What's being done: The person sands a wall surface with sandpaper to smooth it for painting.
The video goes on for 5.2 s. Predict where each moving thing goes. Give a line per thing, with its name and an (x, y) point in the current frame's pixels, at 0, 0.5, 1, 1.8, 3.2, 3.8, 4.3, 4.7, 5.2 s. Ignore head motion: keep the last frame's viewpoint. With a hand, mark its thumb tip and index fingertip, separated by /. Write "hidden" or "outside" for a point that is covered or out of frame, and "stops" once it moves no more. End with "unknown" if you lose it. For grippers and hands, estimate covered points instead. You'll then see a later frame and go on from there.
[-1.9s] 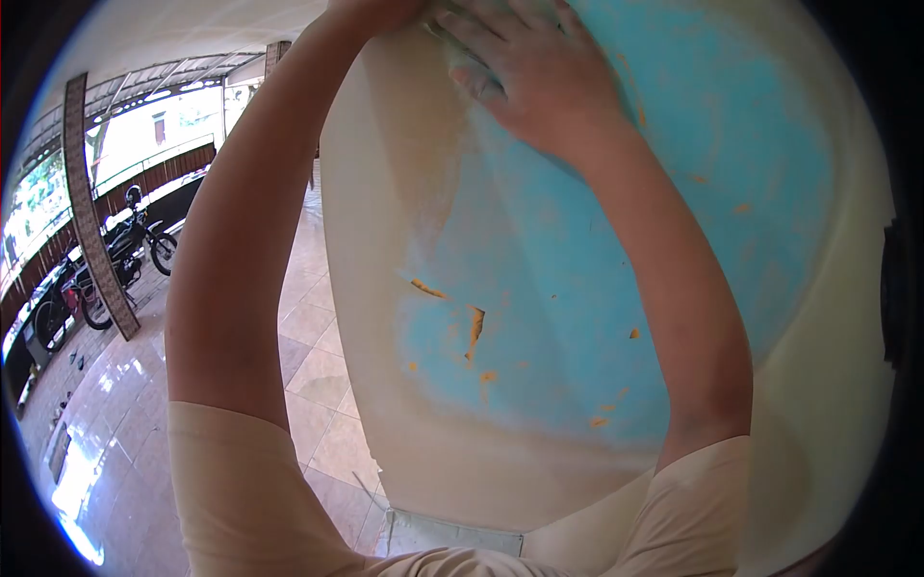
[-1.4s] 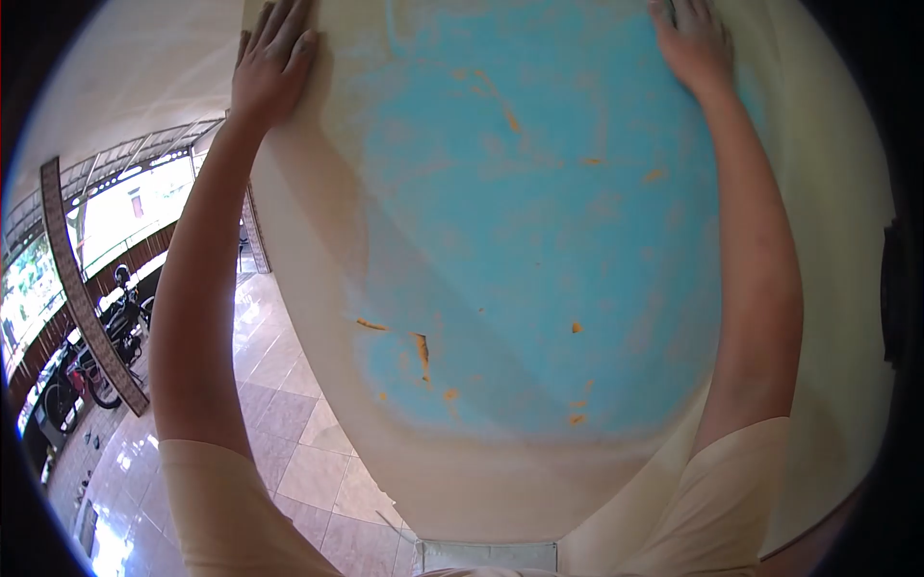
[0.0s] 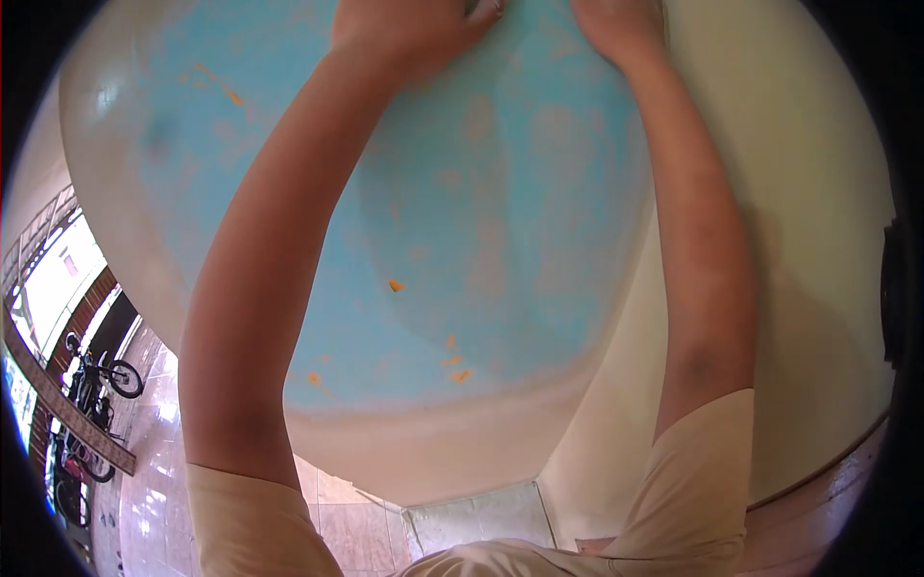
folded sandpaper sheet: hidden (606, 293) (581, 108) (509, 243) hidden (613, 150) (463, 171) (427, 176) (530, 255)
left hand: outside (535, 77)/outside (444, 334)/(445, 301) (376, 341)/(363, 307) (300, 287)/(257, 240) (333, 252)/(293, 190) (379, 323)/(358, 268) (334, 262)/(313, 201) (369, 336)/(357, 296)
right hand: outside (562, 318)/(584, 279) (510, 168)/(544, 103) (456, 291)/(475, 239) outside (507, 203)/(547, 146) (447, 233)/(439, 171) (441, 209)/(428, 141) (491, 290)/(497, 240)

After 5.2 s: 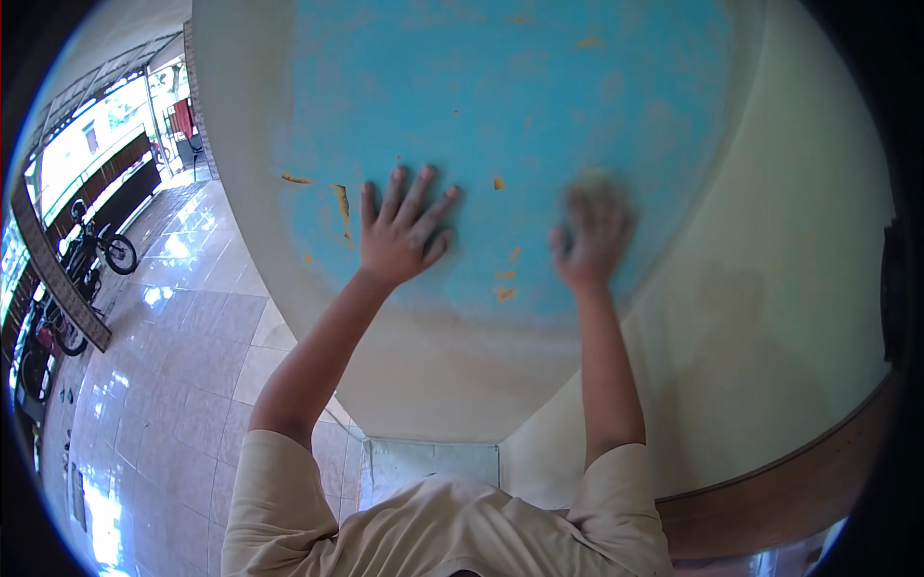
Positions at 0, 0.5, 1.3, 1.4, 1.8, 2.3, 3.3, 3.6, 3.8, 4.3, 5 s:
folded sandpaper sheet: (596, 201) (583, 264) (562, 278) (522, 308) (513, 311) (544, 311) (545, 319) (605, 214) (692, 86) (641, 26) outside
left hand: (442, 226)/(450, 185) (434, 292)/(441, 263) (434, 297)/(427, 266) (433, 298)/(426, 267) (429, 304)/(422, 274) (427, 312)/(423, 284) (423, 304)/(413, 277) (421, 265)/(407, 224) (423, 127)/(419, 71) outside outside
right hand: (557, 218)/(576, 180) (545, 275)/(567, 246) (508, 297)/(529, 270) (485, 318)/(501, 292) (480, 328)/(490, 302) (498, 321)/(522, 304) (504, 332)/(521, 309) (552, 234)/(581, 198) (610, 94)/(649, 60) (595, 57)/(613, 11) (549, 34)/outside

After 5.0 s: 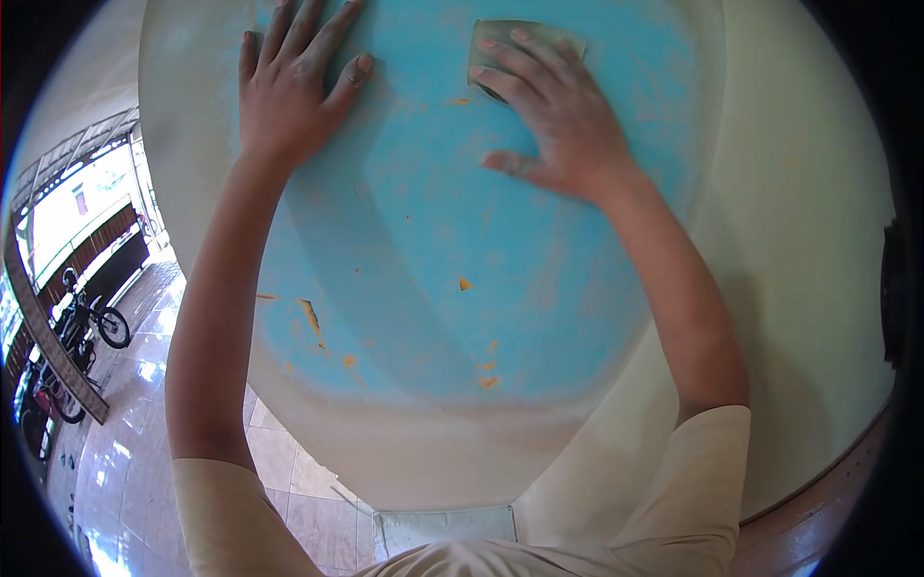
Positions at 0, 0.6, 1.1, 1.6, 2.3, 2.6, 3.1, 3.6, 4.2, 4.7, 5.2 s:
folded sandpaper sheet: (520, 61) (487, 66) (522, 46) (502, 29) (508, 85) outside (540, 9) outside outside outside (298, 35)
left hand: (353, 64)/outside (357, 59)/outside (408, 163)/(403, 91) (478, 67)/(481, 11) (480, 114)/(491, 43) (455, 9)/outside (547, 71)/(550, 6) (611, 45)/outside (438, 68)/outside (454, 67)/outside (281, 8)/outside
right hand: (502, 110)/(505, 43) (468, 137)/(464, 82) (533, 96)/(517, 76) (576, 161)/(564, 130) (604, 159)/(610, 119) (600, 162)/(613, 117) (591, 168)/(619, 116) (581, 174)/(599, 122) (577, 226)/(600, 180) (548, 276)/(572, 230) (552, 289)/(583, 246)

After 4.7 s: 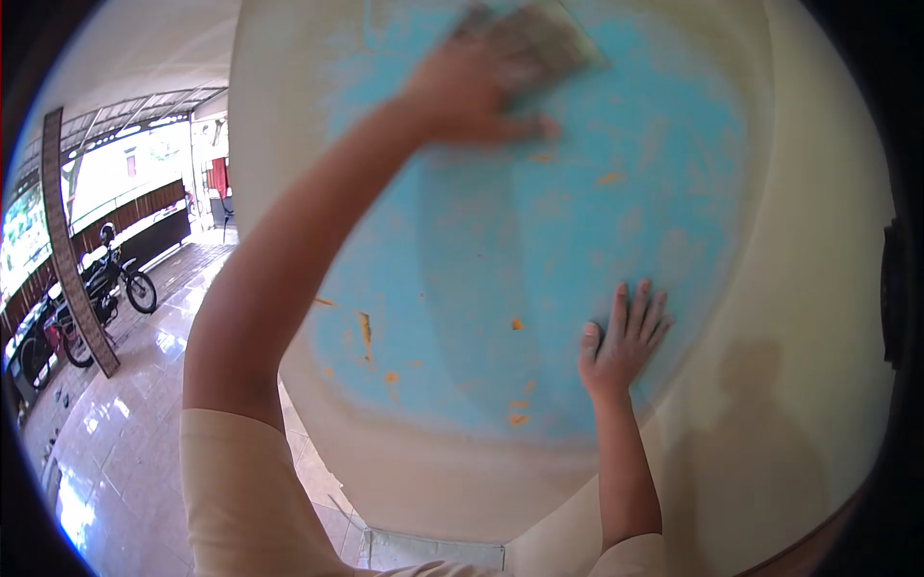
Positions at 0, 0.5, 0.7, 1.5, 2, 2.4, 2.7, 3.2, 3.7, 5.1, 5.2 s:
folded sandpaper sheet: (549, 46) (401, 58) (354, 70) (300, 268) (329, 338) (373, 418) (348, 323) (443, 387) (545, 380) (631, 235) (532, 300)
left hand: (537, 117)/(560, 54) (383, 27)/outside (388, 124)/(378, 55) (351, 315)/(319, 267) (369, 373)/(343, 334) (403, 429)/(377, 401) (401, 366)/(369, 325) (450, 418)/(451, 385) (525, 414)/(555, 383) (495, 223)/(512, 174) (498, 222)/(510, 172)
right hand: (591, 323)/(619, 283) (593, 336)/(626, 299) (594, 336)/(627, 298) (582, 370)/(612, 337) (538, 443)/(561, 421) (528, 477)/(544, 455) (522, 479)/(540, 455) (573, 412)/(590, 387) (568, 426)/(583, 404) (562, 292)/(599, 243) (516, 342)/(539, 290)

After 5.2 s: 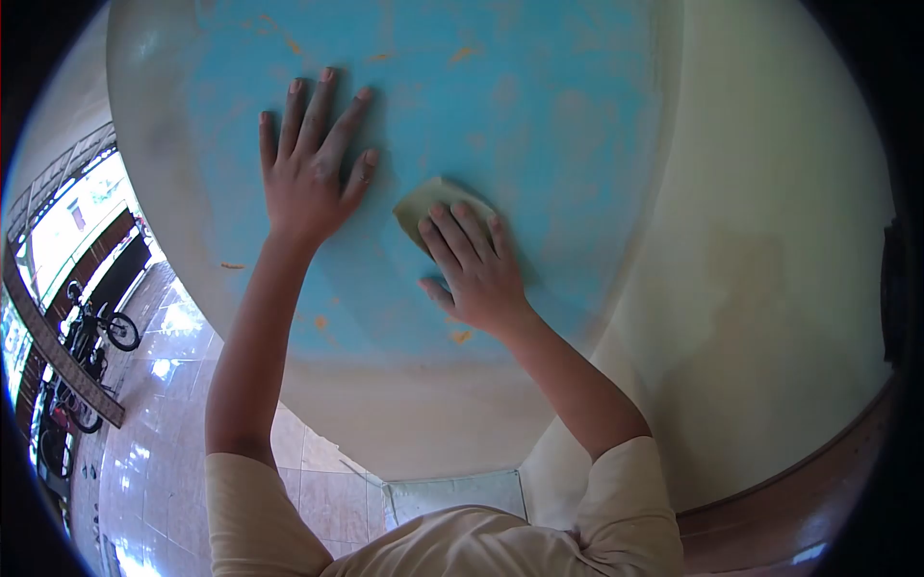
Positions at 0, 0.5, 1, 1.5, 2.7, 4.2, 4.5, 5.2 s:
folded sandpaper sheet: (439, 215) (446, 160) (477, 126) (528, 306) (560, 256) (557, 27) (447, 174) (426, 51)
right hand: (436, 262)/(442, 203) (444, 207)/(443, 155) (459, 182)/(464, 127) (496, 326)/(507, 299) (499, 294)/(531, 260) (475, 80)/(516, 13) (444, 243)/(422, 175) outside

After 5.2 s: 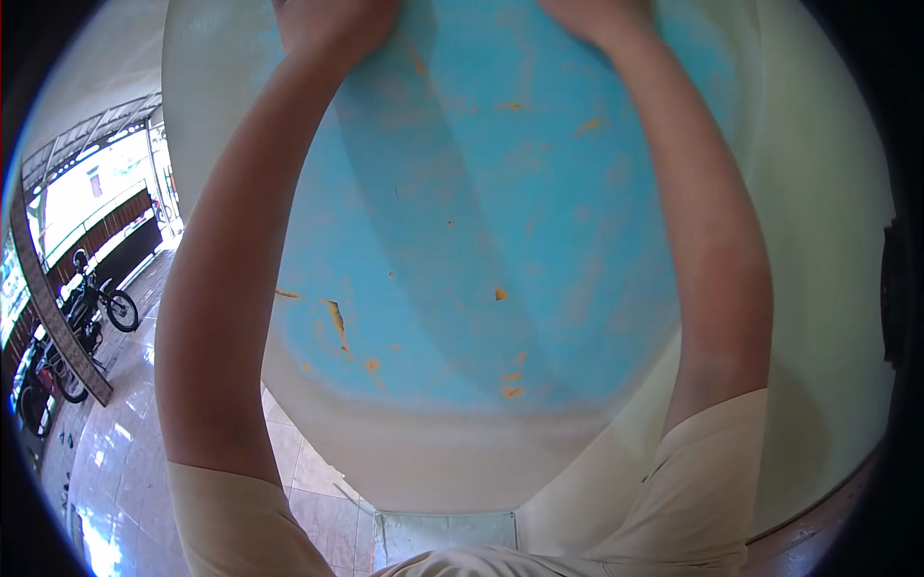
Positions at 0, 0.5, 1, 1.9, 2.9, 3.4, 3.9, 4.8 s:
folded sandpaper sheet: (544, 114) (548, 8) (507, 28) (580, 55) (630, 198) (654, 209) (578, 360) (583, 344)
right hand: outside (514, 75)/(519, 10) (504, 98)/(493, 28) (504, 151)/(514, 84) (556, 243)/(593, 194) (586, 253)/(627, 204) (531, 382)/(557, 349) (523, 375)/(550, 341)

